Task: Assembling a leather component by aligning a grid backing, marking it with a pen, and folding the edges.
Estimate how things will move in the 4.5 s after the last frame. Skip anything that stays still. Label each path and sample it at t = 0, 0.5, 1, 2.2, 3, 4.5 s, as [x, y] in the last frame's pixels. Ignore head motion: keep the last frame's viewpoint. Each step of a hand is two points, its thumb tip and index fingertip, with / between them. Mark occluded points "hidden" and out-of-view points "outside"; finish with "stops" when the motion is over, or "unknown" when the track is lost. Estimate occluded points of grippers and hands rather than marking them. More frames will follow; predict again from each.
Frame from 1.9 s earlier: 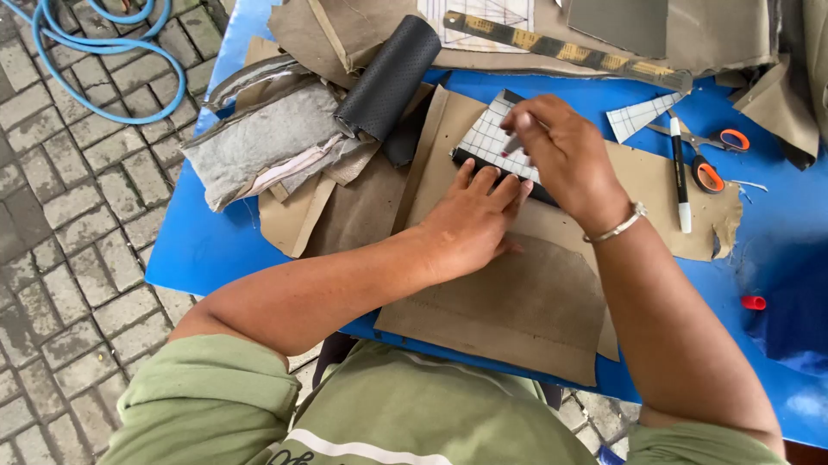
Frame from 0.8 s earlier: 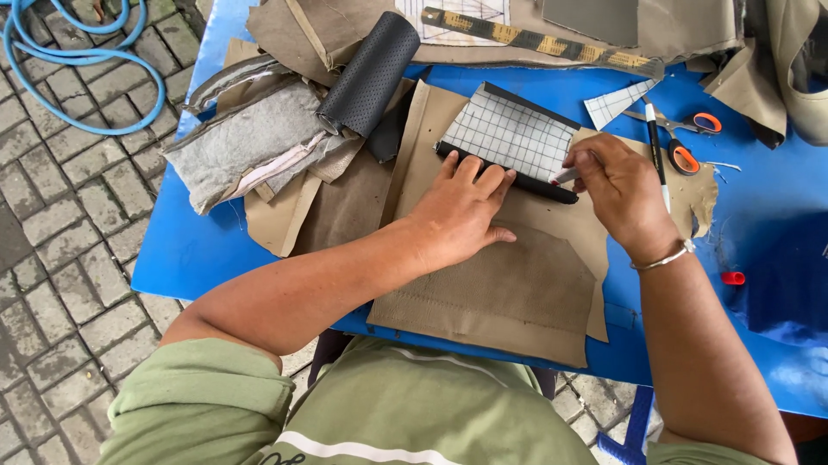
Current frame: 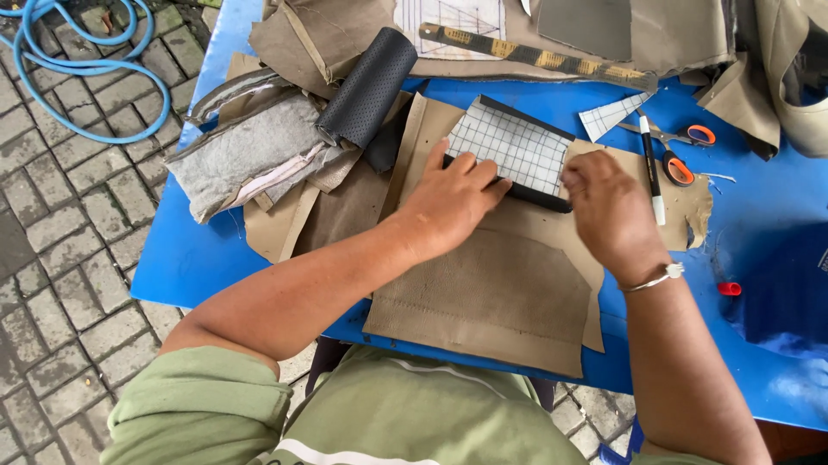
left hand: [491, 211]/[500, 186] [468, 189]/[488, 189] [471, 177]/[479, 179] [470, 180]/[480, 174] [511, 238]/[506, 179] [513, 249]/[516, 185]
right hand: [566, 170]/[568, 172] [532, 200]/[534, 187] [533, 194]/[536, 189] [536, 191]/[537, 179] [570, 192]/[551, 151] [570, 165]/[565, 158]

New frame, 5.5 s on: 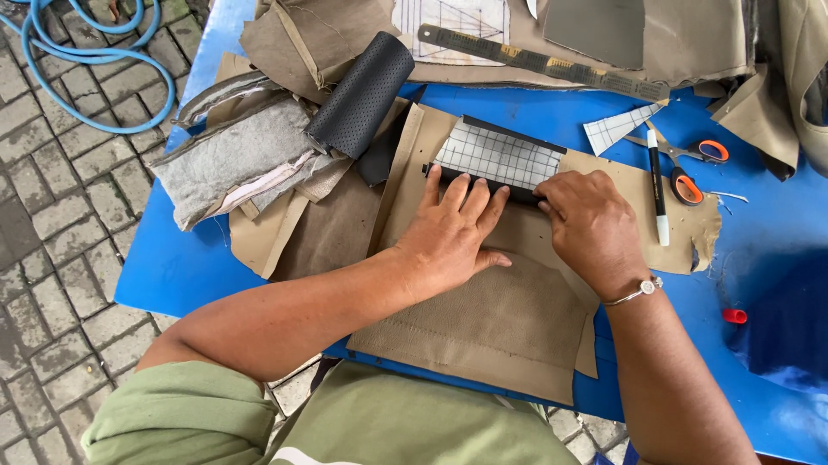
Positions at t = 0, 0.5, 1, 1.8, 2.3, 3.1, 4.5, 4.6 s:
black leather piece with white grid backing: [498, 159] [499, 162] [477, 158] [491, 163] [499, 164] [503, 154] [469, 148] [468, 149]
small white glue tube: [581, 183] [578, 180] [503, 146] [536, 167] [560, 172] hidden [469, 117] [459, 120]
left hand: [508, 262]/[504, 193] [509, 250]/[503, 185] [510, 260]/[502, 195] [509, 262]/[502, 193] [506, 262]/[502, 193] [487, 192]/[502, 182] [508, 227]/[507, 187] [504, 225]/[505, 192]
right hand: [541, 202]/[540, 197] [571, 190]/[573, 148] [492, 142]/[486, 135] [530, 158]/[530, 154] [546, 165]/[551, 161] [530, 194]/[530, 187] [463, 94]/[448, 103] [459, 92]/[444, 106]

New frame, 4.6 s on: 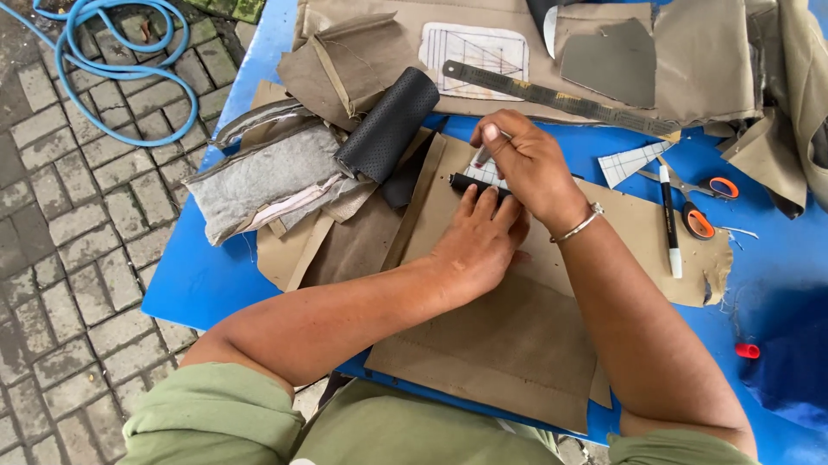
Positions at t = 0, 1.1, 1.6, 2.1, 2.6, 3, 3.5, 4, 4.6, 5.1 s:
black leather piece with white grid backing: [489, 178] [499, 181] [524, 184] [522, 179] [526, 188] [526, 186] [529, 187] [522, 189] [499, 185] [520, 187]
small white glue tube: [485, 152] [514, 172] [602, 204] hidden hidden hidden hidden [572, 199] [503, 154] [578, 185]
left hand: [523, 252]/[524, 220] [526, 259]/[527, 213] [524, 258]/[527, 211] [526, 253]/[530, 200] [526, 265]/[531, 209] [522, 258]/[528, 204] [526, 266]/[532, 208] [533, 266]/[533, 204] [532, 269]/[528, 213] [532, 268]/[531, 206]
right hand: [487, 127]/[471, 139] [520, 150]/[505, 161] [618, 182]/[597, 193] [546, 220]/[553, 201] [552, 223]/[554, 219] [552, 221]/[555, 205] [560, 212]/[561, 209] [570, 202]/[559, 191] [499, 140]/[490, 144] [568, 179]/[564, 181]

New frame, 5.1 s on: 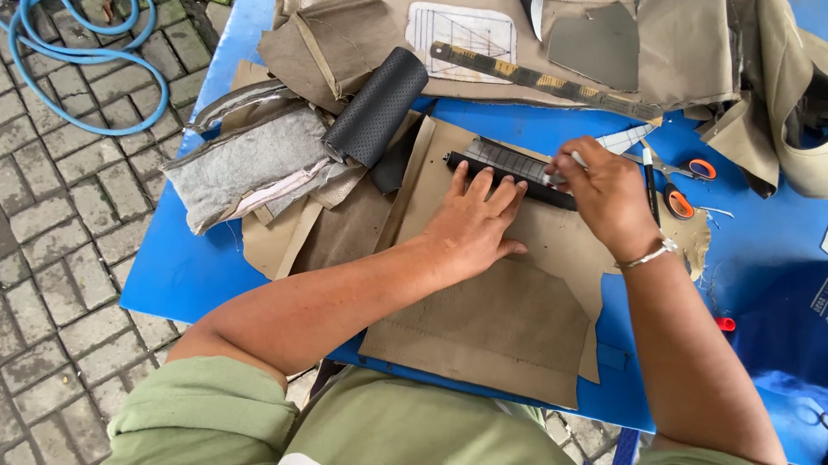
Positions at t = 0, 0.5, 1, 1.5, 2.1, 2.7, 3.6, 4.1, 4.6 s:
black leather piece with white grid backing: [510, 169] [487, 163] [516, 171] [515, 166] [524, 189] [525, 190] [520, 192] [558, 168] [544, 170]
small white glue tube: [567, 167] [504, 142] [583, 172] hidden hidden hidden hidden hidden hidden
left hand: [522, 250]/[520, 189] [521, 248]/[515, 195] [522, 248]/[519, 187] [523, 231]/[523, 178] [497, 195]/[501, 189] [499, 188]/[503, 184] [495, 206]/[503, 207] [509, 224]/[505, 224] [519, 257]/[514, 254]
right hand: [557, 161]/[553, 162] [493, 135]/[486, 135] [575, 161]/[569, 166] [542, 202]/[551, 181] [543, 207]/[548, 200] [537, 210]/[546, 186] [527, 235]/[529, 170] [631, 150]/[655, 115] [545, 192]/[555, 137]

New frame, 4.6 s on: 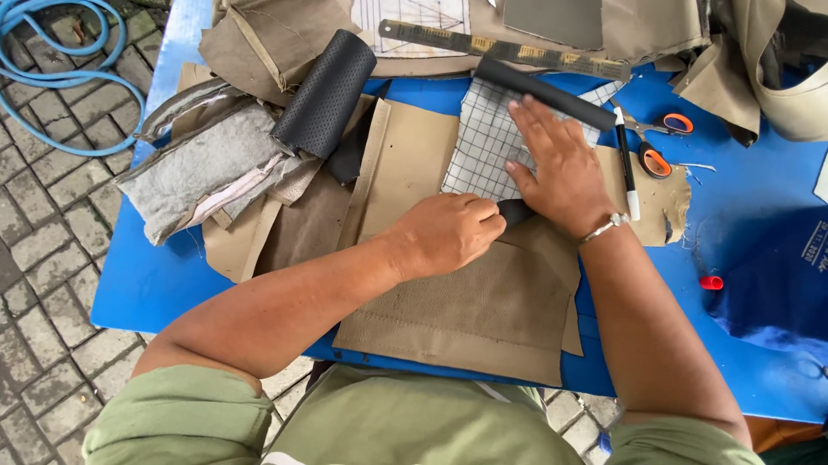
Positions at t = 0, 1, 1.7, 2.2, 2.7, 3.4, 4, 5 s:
black leather piece with white grid backing: [505, 142] [515, 146] [511, 154] [508, 151] [506, 151] [506, 159] [506, 154] [506, 161]
small white glue tube: hidden hidden [503, 206] [449, 214] [468, 217] [510, 232] [494, 230] [524, 250]
left hand: [489, 235]/[484, 232] [474, 240]/[484, 185] [446, 231]/[469, 178] [424, 229]/[465, 181] [424, 233]/[464, 177] [427, 233]/[465, 178] [426, 234]/[465, 178] [433, 239]/[452, 227]
right hand: [511, 165]/[512, 106] [568, 71]/[589, 28] [481, 207]/[484, 210] [434, 216]/[432, 215] [457, 217]/[455, 218] [496, 229]/[495, 233] [479, 229]/[479, 231] [512, 250]/[512, 237]

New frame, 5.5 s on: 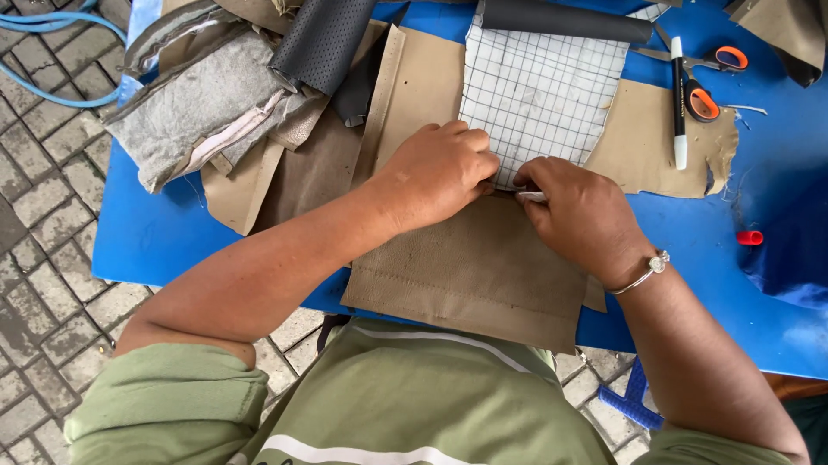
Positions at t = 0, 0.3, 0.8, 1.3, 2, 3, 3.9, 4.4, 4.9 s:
small white glue tube: [532, 196] [536, 193] [534, 200] [545, 198] [534, 202] [528, 196] [534, 184] [538, 186] [558, 190]
left hand: [479, 186]/[479, 178] [476, 179]/[489, 172] [468, 179]/[471, 186] [458, 172]/[473, 184] [468, 185]/[470, 187] [489, 176]/[488, 174] [480, 161]/[494, 158] [485, 178]/[484, 182] [458, 168]/[487, 169]
right hand: [528, 202]/[524, 185] [526, 199]/[521, 184] [529, 202]/[521, 189] [534, 203]/[524, 189] [527, 204]/[529, 191] [537, 200]/[537, 192] [535, 190]/[530, 180] [533, 189]/[527, 178] [541, 192]/[542, 184]

